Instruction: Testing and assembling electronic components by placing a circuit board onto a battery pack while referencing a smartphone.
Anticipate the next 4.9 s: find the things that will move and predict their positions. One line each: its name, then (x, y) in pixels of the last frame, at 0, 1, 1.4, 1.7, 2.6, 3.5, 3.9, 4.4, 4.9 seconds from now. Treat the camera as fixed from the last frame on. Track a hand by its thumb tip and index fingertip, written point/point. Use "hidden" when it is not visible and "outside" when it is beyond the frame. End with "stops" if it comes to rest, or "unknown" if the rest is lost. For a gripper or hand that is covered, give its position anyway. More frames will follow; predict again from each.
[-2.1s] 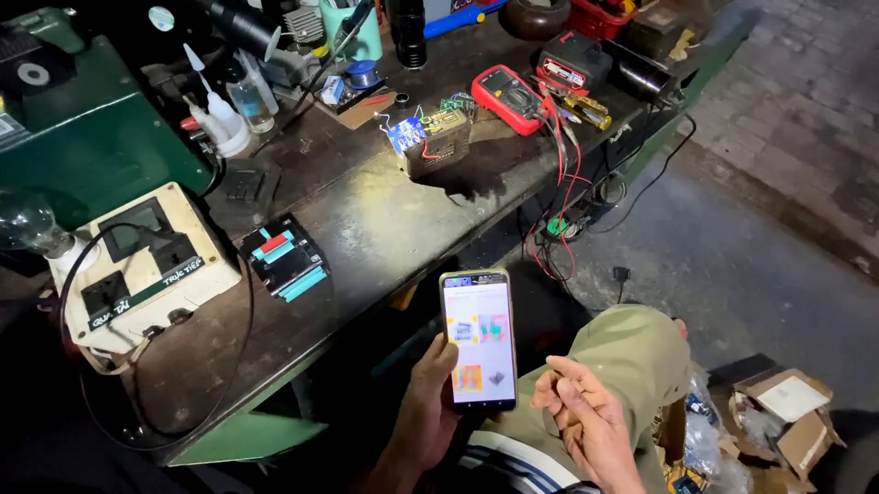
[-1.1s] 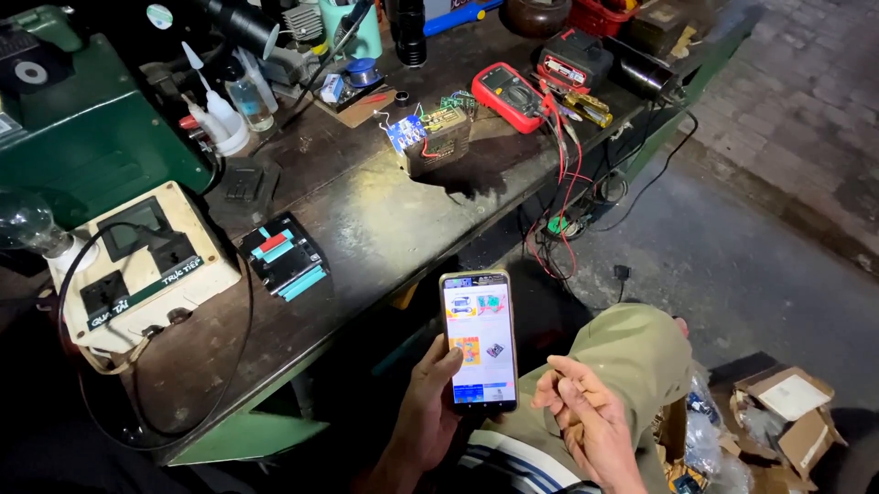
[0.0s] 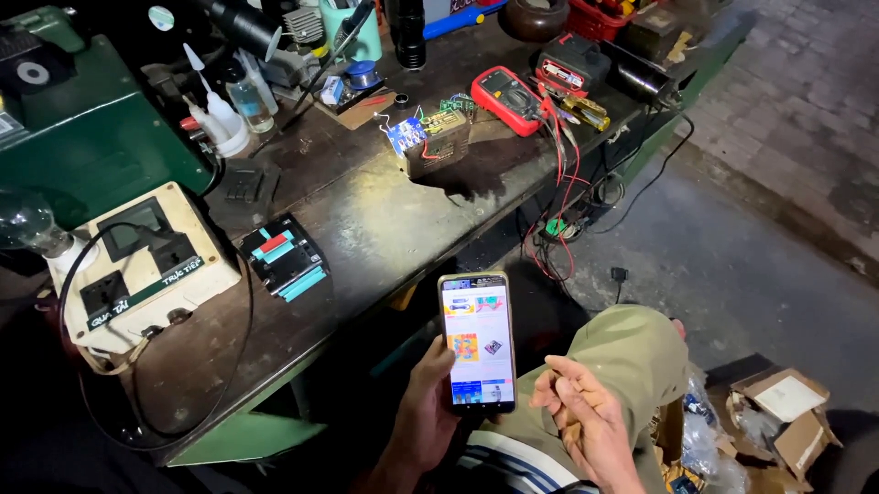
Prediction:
smartphone in yellow case: (478, 343) (480, 343) (481, 344) (481, 345) (407, 274) (404, 261) (403, 253) stops
blue circuit board with wires: (407, 134) (407, 134) (407, 134) (407, 134) (407, 134) (433, 122) (452, 209) (456, 223) (455, 229)
left hand: (457, 352)/(482, 341) (473, 361)/(483, 336) (472, 361)/(480, 335) (473, 361)/(480, 336) (401, 286)/(401, 280) (396, 268)/(401, 260) (396, 259)/(401, 252) stops
right hand: (563, 383)/(545, 361) (565, 383)/(546, 361) (566, 384)/(548, 362) (567, 384)/(548, 362) (498, 198)/(490, 194) (392, 124)/(406, 80) (459, 185)/(456, 180) (459, 216)/(477, 211) (456, 223)/(471, 227)

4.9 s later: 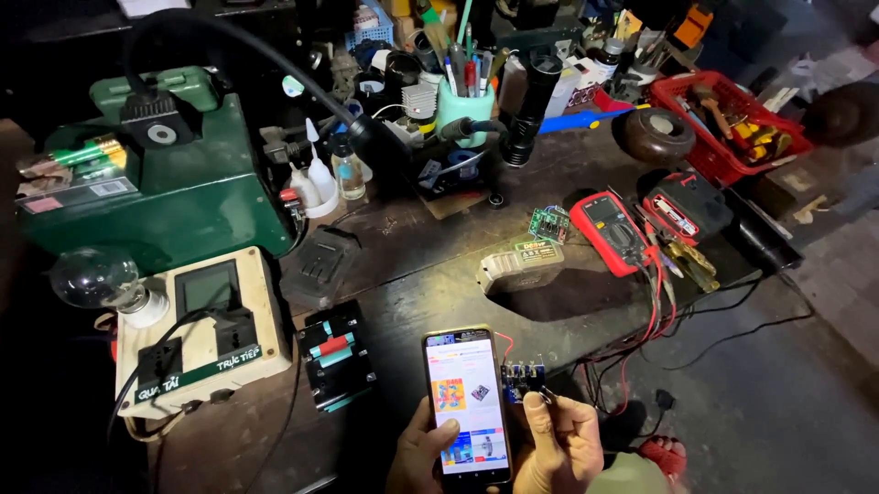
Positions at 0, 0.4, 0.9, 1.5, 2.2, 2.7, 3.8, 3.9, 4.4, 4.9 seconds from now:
smartphone in yellow case: (466, 405) (466, 405) (465, 408) (465, 409) (465, 408) (463, 405) (450, 408) (454, 390) (432, 267) (433, 266)
blue circuit board with wires: (523, 380) (524, 381) (521, 383) (522, 385) (524, 388) (523, 387) (507, 367) (523, 352) (504, 285) (507, 239)
left hand: (459, 420)/(462, 395) (456, 420)/(460, 397) (458, 422)/(461, 395) (457, 422)/(459, 399) (456, 422)/(461, 396) (456, 422)/(461, 398) (438, 420)/(444, 398) (442, 400)/(454, 372) (422, 283)/(426, 266) (424, 276)/(436, 264)
right hand: (532, 395)/(547, 402) (534, 395)/(549, 396) (493, 408)/(517, 401) (529, 416)/(537, 386) (521, 422)/(547, 377) (523, 419)/(543, 375) (508, 395)/(525, 357) (521, 380)/(543, 343) (504, 303)/(512, 277) (493, 260)/(510, 239)

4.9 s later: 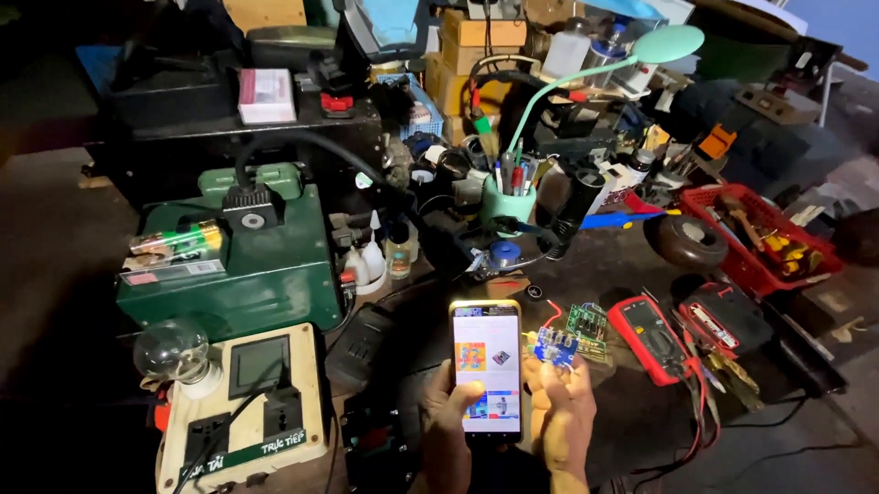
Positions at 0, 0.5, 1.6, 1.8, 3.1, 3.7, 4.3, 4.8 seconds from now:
smartphone in yellow case: (488, 372) (490, 370) (491, 370) (492, 370) (487, 375) (499, 385) stops
blue circuit board with wires: (556, 347) (545, 366) (544, 369) (545, 370) (537, 373) (541, 411) stops
left hand: (481, 383)/(489, 368) (486, 382)/(493, 371) (486, 383)/(493, 372) (485, 382)/(495, 371) (483, 388)/(490, 370) (491, 397)/(500, 380) stops
right hand: (546, 370)/(559, 346) (541, 400)/(540, 364) (539, 394)/(568, 355) (540, 395)/(569, 356) (541, 401)/(552, 365) (550, 418)/(544, 392) (551, 420)/(538, 392) (548, 422)/(533, 390)

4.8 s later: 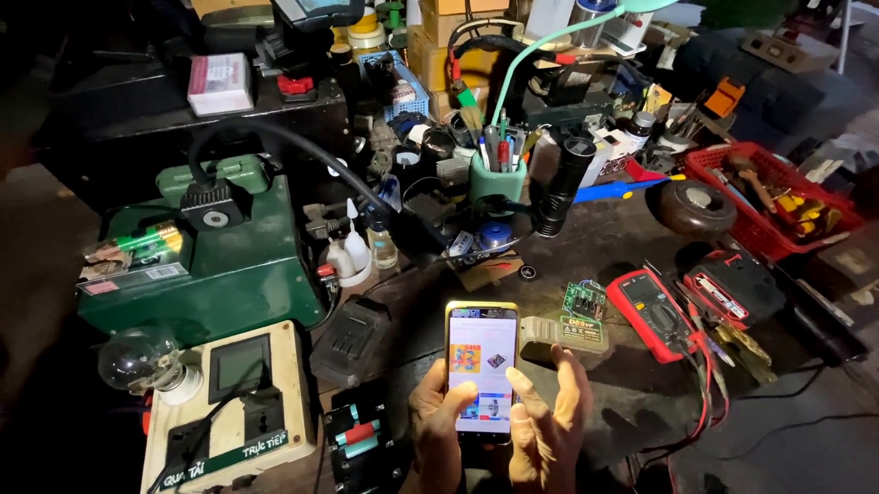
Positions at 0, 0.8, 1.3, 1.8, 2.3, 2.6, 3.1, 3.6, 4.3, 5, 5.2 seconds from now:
left hand: (473, 386)/(483, 370) (469, 383)/(485, 371) (457, 377)/(487, 373) (448, 373)/(474, 390) (440, 375)/(475, 376) (443, 373)/(474, 388) (449, 373)/(478, 400) (450, 368)/(491, 387) (444, 368)/(486, 380) (448, 369)/(478, 382) (438, 369)/(483, 380)
right hand: (527, 410)/(511, 376) (531, 404)/(516, 375) (534, 407)/(508, 377) (541, 401)/(526, 371) (526, 387)/(520, 365) (534, 388)/(526, 364) (548, 371)/(546, 353) (515, 363)/(517, 352) (487, 361)/(513, 331) (563, 391)/(557, 377) (530, 442)/(540, 369)

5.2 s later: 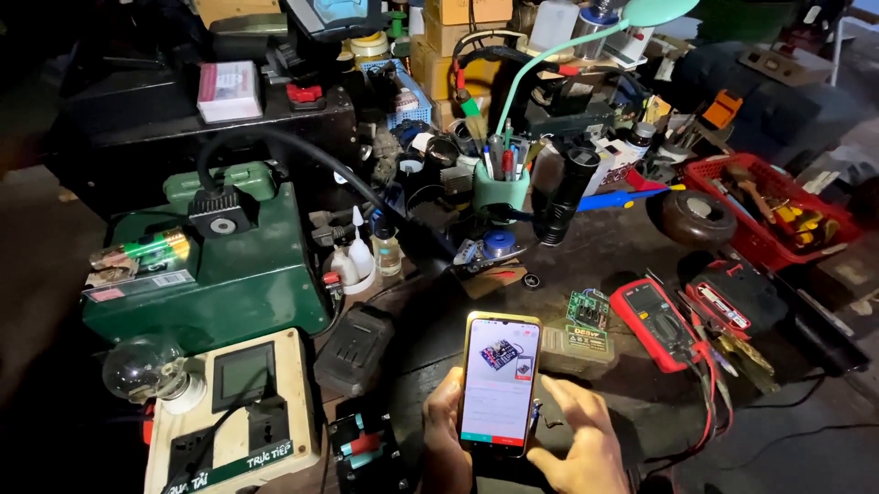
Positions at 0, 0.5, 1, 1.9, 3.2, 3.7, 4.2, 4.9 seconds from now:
blue circuit board with wires: (536, 409) (536, 409) (565, 381) (581, 336) (572, 340) (572, 340) (579, 338) (598, 348)
left hand: (448, 377)/(493, 389) (447, 382)/(474, 375) (448, 380)/(475, 372) (455, 373)/(491, 377) (450, 373)/(486, 389) (460, 376)/(491, 387) (464, 378)/(493, 389) (448, 372)/(479, 377)
right hand: (536, 452)/(547, 377) (533, 429)/(549, 365) (566, 389)/(568, 386) (567, 354)/(595, 328) (564, 359)/(589, 335) (565, 360)/(591, 336) (567, 362)/(590, 336) (579, 371)/(602, 346)

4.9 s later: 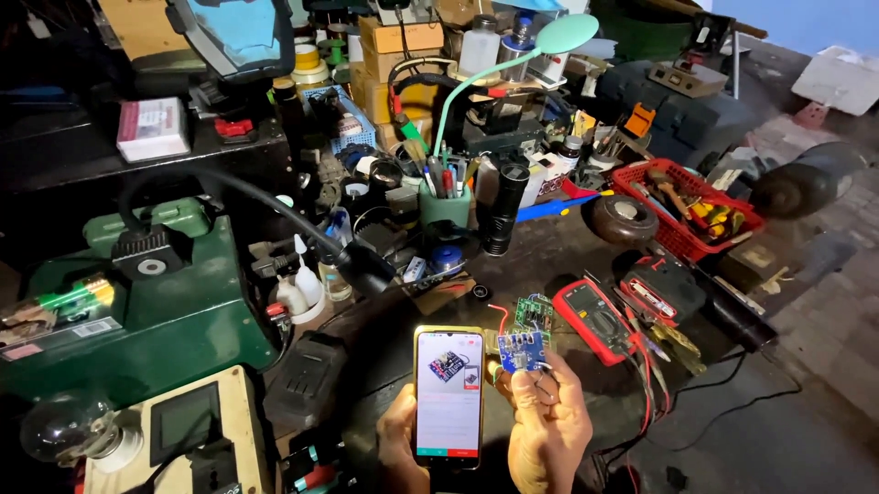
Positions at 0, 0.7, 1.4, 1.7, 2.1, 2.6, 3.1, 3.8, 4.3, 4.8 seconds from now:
left hand: (400, 392)/(433, 393) (408, 392)/(436, 388) (422, 400)/(432, 418) (422, 397)/(446, 397) (421, 397)/(442, 407) (429, 397)/(443, 405) (426, 396)/(444, 390) (435, 394)/(453, 389) stops
right hand: (520, 376)/(541, 349) (519, 377)/(543, 354) (515, 377)/(537, 354) (513, 378)/(533, 357) (512, 381)/(531, 359) (514, 383)/(532, 362) (517, 384)/(537, 360) (514, 388)/(536, 364) stops

